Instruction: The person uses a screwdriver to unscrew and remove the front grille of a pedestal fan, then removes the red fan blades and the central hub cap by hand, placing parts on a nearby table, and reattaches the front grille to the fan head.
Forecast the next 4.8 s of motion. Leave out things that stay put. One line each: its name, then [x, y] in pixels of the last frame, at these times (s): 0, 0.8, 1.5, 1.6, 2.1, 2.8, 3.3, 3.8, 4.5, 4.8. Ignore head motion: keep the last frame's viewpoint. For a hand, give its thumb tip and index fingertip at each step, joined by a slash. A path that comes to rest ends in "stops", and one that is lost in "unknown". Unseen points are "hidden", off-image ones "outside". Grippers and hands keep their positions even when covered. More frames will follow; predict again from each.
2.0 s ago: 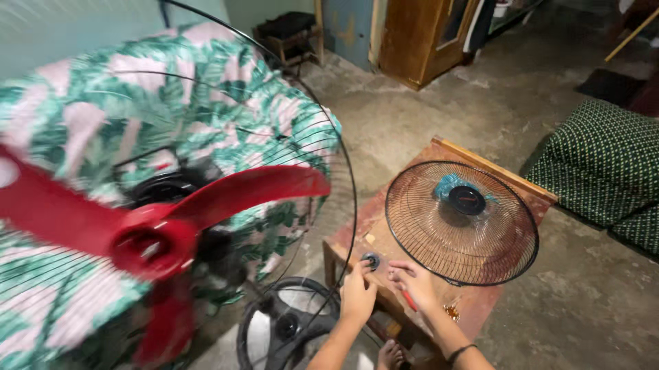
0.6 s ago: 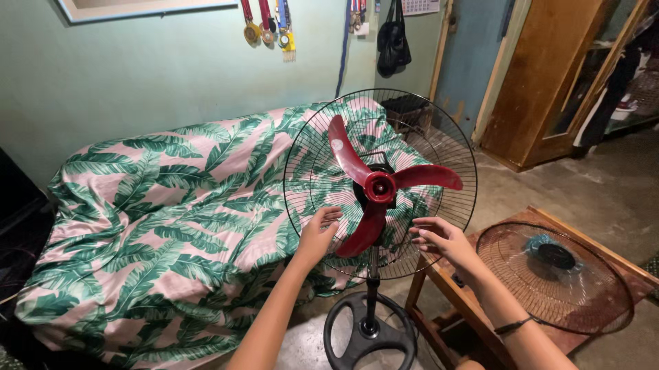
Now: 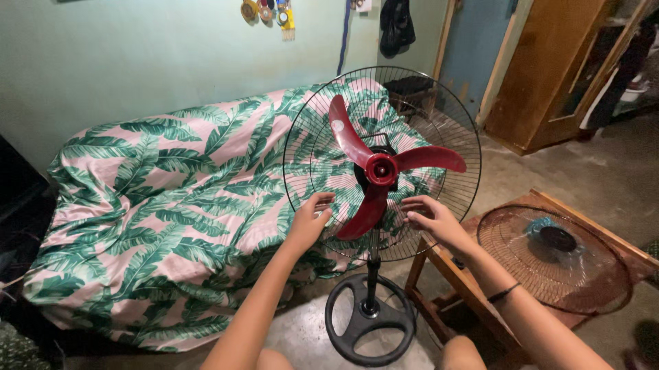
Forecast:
left hand: [332, 211]/[332, 195] [342, 227]/[343, 212] [551, 280]/[522, 120] [576, 298]/[547, 124] unknown
right hand: [410, 214]/[404, 203] [407, 218]/[402, 207] [417, 190]/[413, 178] [420, 195]/[416, 182] [421, 205]/[416, 194] [418, 209]/[414, 197] [426, 196]/[429, 173] [440, 206]/[441, 187] [393, 179]/[401, 176] [387, 179]/[393, 176]

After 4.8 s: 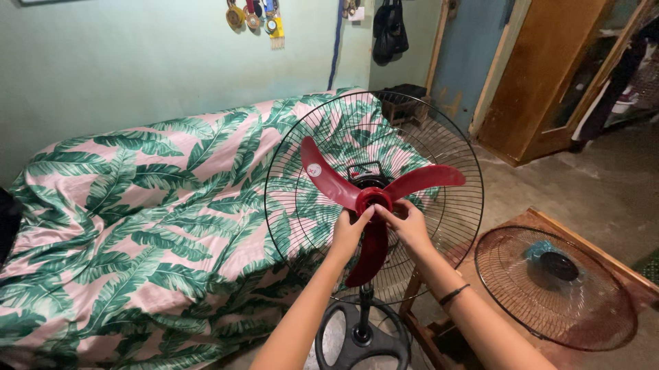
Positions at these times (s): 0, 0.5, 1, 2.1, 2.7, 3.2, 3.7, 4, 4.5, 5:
red three-blade fan propeller: [374, 202] [376, 207] [377, 225] [432, 303] [597, 274] [614, 264] [574, 253] [569, 261] [572, 268] [572, 268]
left hand: [370, 210]/[364, 210] [373, 210]/[364, 213] [372, 220]/[365, 222] [400, 282]/[402, 270] [494, 252]/[501, 248] [531, 258]/[529, 257] [522, 251]/[506, 246] [519, 260]/[510, 258] [512, 260]/[497, 251] [560, 237]/[559, 213]
right hand: [381, 208]/[387, 203] [382, 211]/[388, 207] [395, 228]/[393, 217] [449, 274]/[435, 261] [586, 351]/[581, 326] [652, 324]/outside [584, 302]/[605, 285] [574, 306]/[600, 290] [568, 315]/[596, 288] [593, 255]/[641, 223]

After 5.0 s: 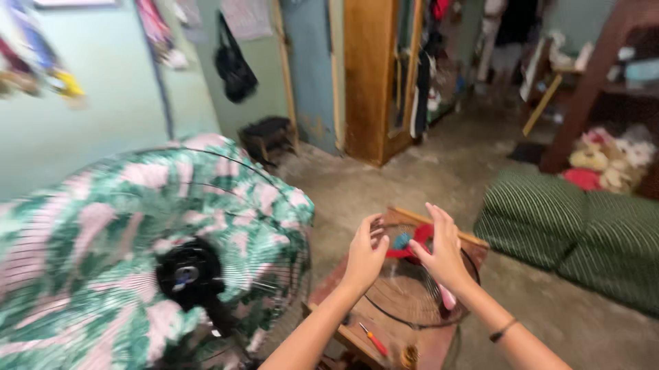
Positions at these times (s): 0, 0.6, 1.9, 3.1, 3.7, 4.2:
black grille lock nut: [186, 274] [186, 274] [204, 260] [196, 266] [202, 264] [211, 260]
left hand: [383, 238]/[377, 216] [115, 265]/[93, 230] [68, 276]/[46, 240] [67, 297]/[46, 249] [61, 285]/[45, 244] [59, 289]/[39, 247]
right hand: [411, 244]/[430, 206] [336, 233]/[342, 167] [220, 277]/[200, 245] [209, 279]/[184, 255] [218, 278]/[185, 267] [229, 274]/[217, 245]

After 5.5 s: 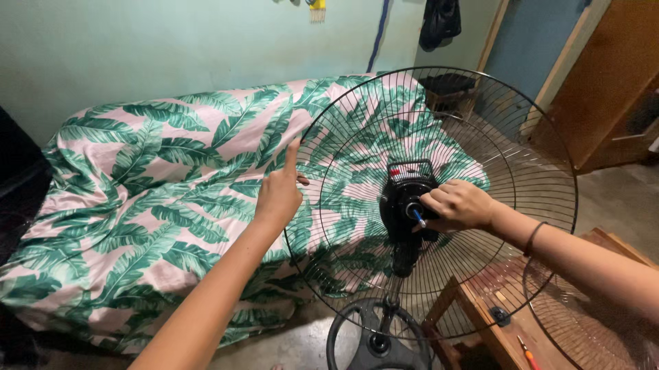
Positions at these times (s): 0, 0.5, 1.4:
left hand: [288, 186]/[293, 137] [292, 187]/[294, 140] [296, 170]/[293, 142]

